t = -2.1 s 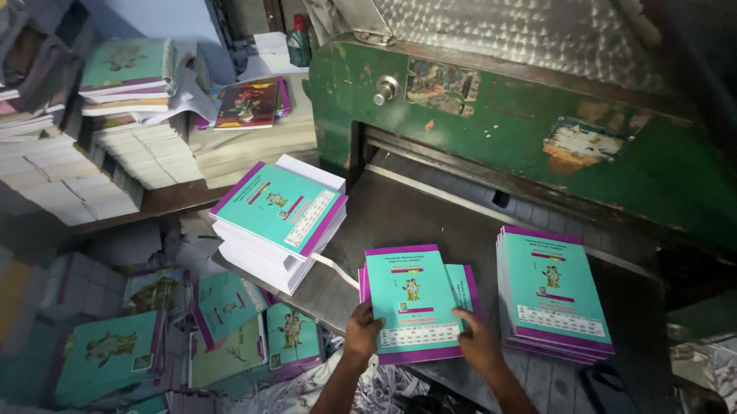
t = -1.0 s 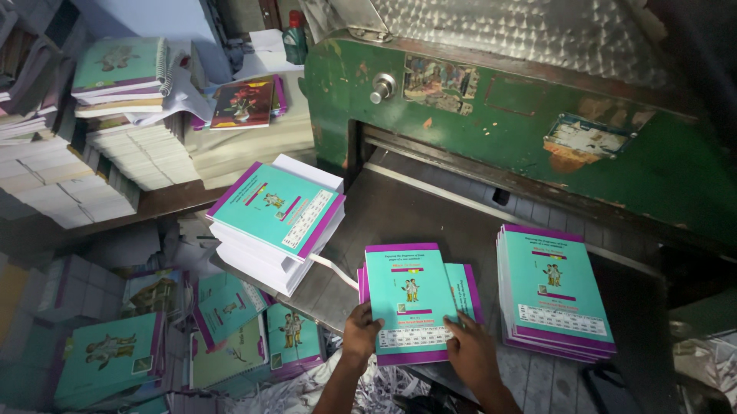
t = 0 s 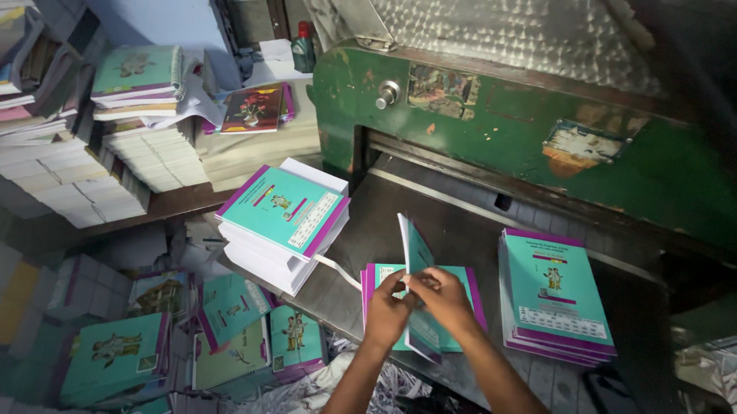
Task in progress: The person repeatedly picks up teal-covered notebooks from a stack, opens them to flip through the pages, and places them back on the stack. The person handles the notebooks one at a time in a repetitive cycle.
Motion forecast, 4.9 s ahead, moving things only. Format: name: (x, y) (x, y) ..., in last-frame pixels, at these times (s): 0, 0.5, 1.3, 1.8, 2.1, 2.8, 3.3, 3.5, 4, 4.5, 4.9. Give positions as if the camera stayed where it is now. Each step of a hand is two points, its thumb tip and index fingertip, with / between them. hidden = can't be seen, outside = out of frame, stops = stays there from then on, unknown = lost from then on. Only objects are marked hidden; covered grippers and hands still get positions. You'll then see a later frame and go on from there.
teal notebook with purple bands: (418, 287) (429, 284) (428, 295) (419, 296) (408, 309) (408, 311) (407, 312) (407, 312) (406, 311) (407, 309) (409, 306)
left hand: (415, 294)/(410, 271) (434, 290)/(428, 279) (384, 297)/(381, 283) (348, 303)/(348, 289) (332, 317)/(333, 303) (330, 322)/(332, 310) (334, 324)/(334, 311) (333, 324)/(334, 309) (332, 320)/(333, 303) (333, 318)/(335, 302) (347, 306)/(350, 291)
right hand: (409, 280)/(411, 284) (437, 278)/(434, 280) (473, 289)/(468, 292) (500, 295)/(496, 299) (493, 307)/(490, 310) (489, 307)/(492, 308) (481, 301)/(480, 318) (472, 316)/(482, 314) (475, 315)/(482, 309) (477, 315)/(484, 310) (484, 311)/(491, 305)

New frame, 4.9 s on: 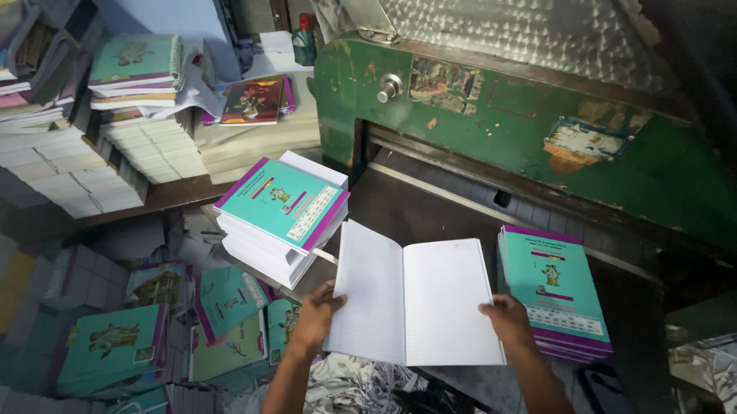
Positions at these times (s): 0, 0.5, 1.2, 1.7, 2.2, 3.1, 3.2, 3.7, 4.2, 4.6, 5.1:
teal notebook with purple bands: (408, 300) (419, 292) (425, 283) (428, 283) (424, 252) (488, 262) (499, 261) (546, 275) (548, 282) (545, 284) (544, 287)
left hand: (346, 298)/(350, 283) (397, 290)/(398, 272) (406, 274)/(423, 284) (413, 290)/(423, 294) (427, 266)/(429, 265) (461, 252)/(473, 244) (471, 249)/(482, 242) (512, 273)/(518, 266) (514, 283)/(520, 275) (520, 282)/(520, 274) (513, 284)/(506, 277)
right hand: (481, 307)/(488, 301) (457, 289)/(459, 280) (425, 288)/(422, 278) (431, 303)/(434, 272) (440, 303)/(434, 268) (512, 273)/(526, 262) (535, 271)/(550, 269) (583, 302)/(582, 299) (585, 307)/(588, 304) stops

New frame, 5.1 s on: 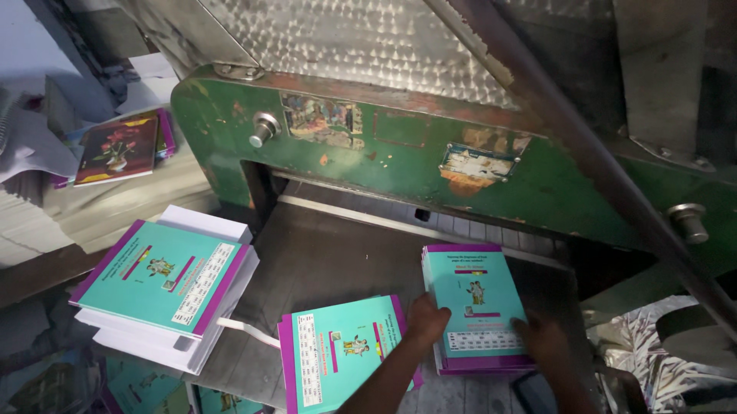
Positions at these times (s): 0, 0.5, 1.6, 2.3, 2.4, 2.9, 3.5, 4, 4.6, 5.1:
teal notebook with purple bands: (350, 352) (350, 352) (350, 352) (350, 352) (350, 352) (350, 352) (349, 367) (348, 374) (351, 373) (359, 375)
left hand: (445, 309)/(439, 301) (463, 317)/(448, 308) (352, 327)/(347, 328) outside/(311, 353) outside/(313, 351) (310, 404)/(314, 350) (310, 410)/(313, 356) (313, 413)/(313, 382) outside/(314, 407) outside
right hand: (514, 319)/(519, 314) (505, 326)/(514, 315) (466, 305)/(486, 280) (381, 390)/(385, 348) (381, 391)/(385, 349) (388, 398)/(383, 352) (386, 393)/(385, 351) (389, 395)/(388, 367) (385, 375)/(378, 375) (382, 373)/(383, 364)

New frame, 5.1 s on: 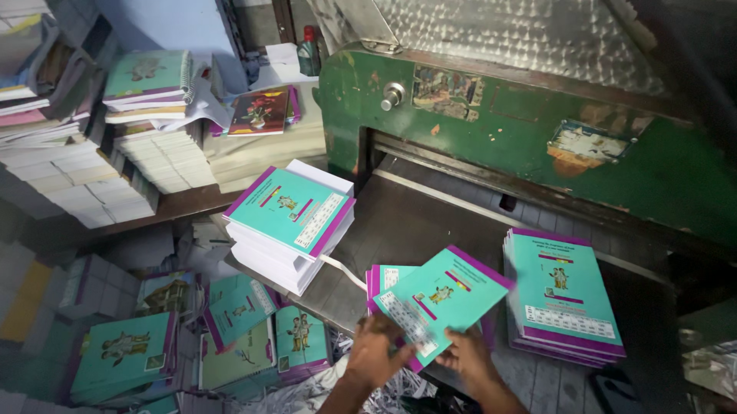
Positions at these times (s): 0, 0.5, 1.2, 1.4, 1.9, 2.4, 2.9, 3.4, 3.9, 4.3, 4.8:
teal notebook with purple bands: (443, 304) (436, 285) (420, 288) (410, 285) (411, 285) (411, 285) (412, 286) (411, 288) (412, 290) (413, 289) (404, 272)
left hand: (417, 348)/(400, 348) (394, 309)/(392, 294) (392, 324)/(391, 309) (387, 323)/(385, 310) (386, 325)/(383, 308) (381, 337)/(382, 311) (382, 337)/(380, 309) (381, 336)/(382, 311) (381, 331)/(383, 310) (385, 316)/(385, 301) (397, 291)/(400, 272)
right hand: (448, 329)/(447, 325) (465, 307)/(462, 292) (452, 338)/(461, 314) (452, 337)/(457, 315) (450, 338)/(454, 317) (450, 337)/(456, 317) (452, 337)/(457, 318) (452, 337)/(456, 318) (451, 334)/(462, 316) (450, 335)/(458, 314) (434, 299)/(433, 301)

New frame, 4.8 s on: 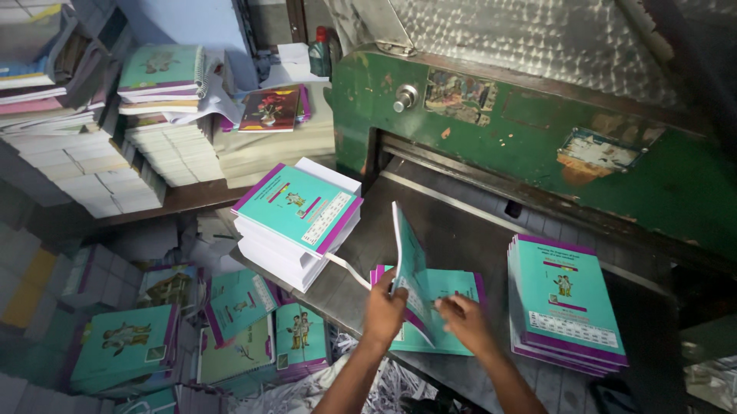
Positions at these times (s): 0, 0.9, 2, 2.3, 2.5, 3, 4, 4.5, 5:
teal notebook with purple bands: (411, 274) (416, 277) (416, 287) (414, 295) (414, 299) (412, 304) stops
left hand: (402, 293)/(405, 273) (432, 300)/(411, 281) (381, 304)/(379, 283) (356, 309)/(359, 288) (350, 314)/(357, 294) (345, 323)/(339, 301) (346, 330)/(345, 316) stops
right hand: (438, 302)/(437, 305) (424, 279)/(421, 276) (470, 288)/(464, 289) (491, 302)/(489, 299) (489, 307)/(493, 309) (477, 338)/(491, 320) stops

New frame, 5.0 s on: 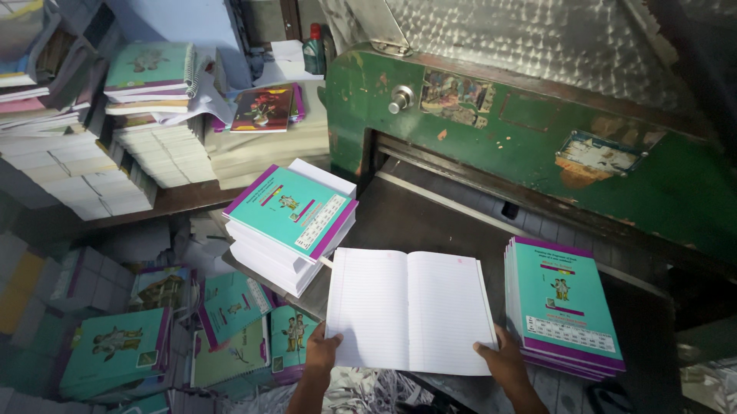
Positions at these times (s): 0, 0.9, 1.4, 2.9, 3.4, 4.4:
teal notebook with purple bands: (409, 310) (412, 304) (442, 306) (448, 311) stops
left hand: (341, 334)/(340, 321) (363, 309)/(366, 297) (423, 322)/(422, 314) (413, 335)/(411, 322) (405, 345)/(400, 324) (408, 338)/(397, 326)
right hand: (474, 345)/(489, 324) (476, 340)/(485, 327) (474, 340)/(469, 326) (472, 332)/(471, 333) (471, 336)/(484, 315) (473, 338)/(470, 331)

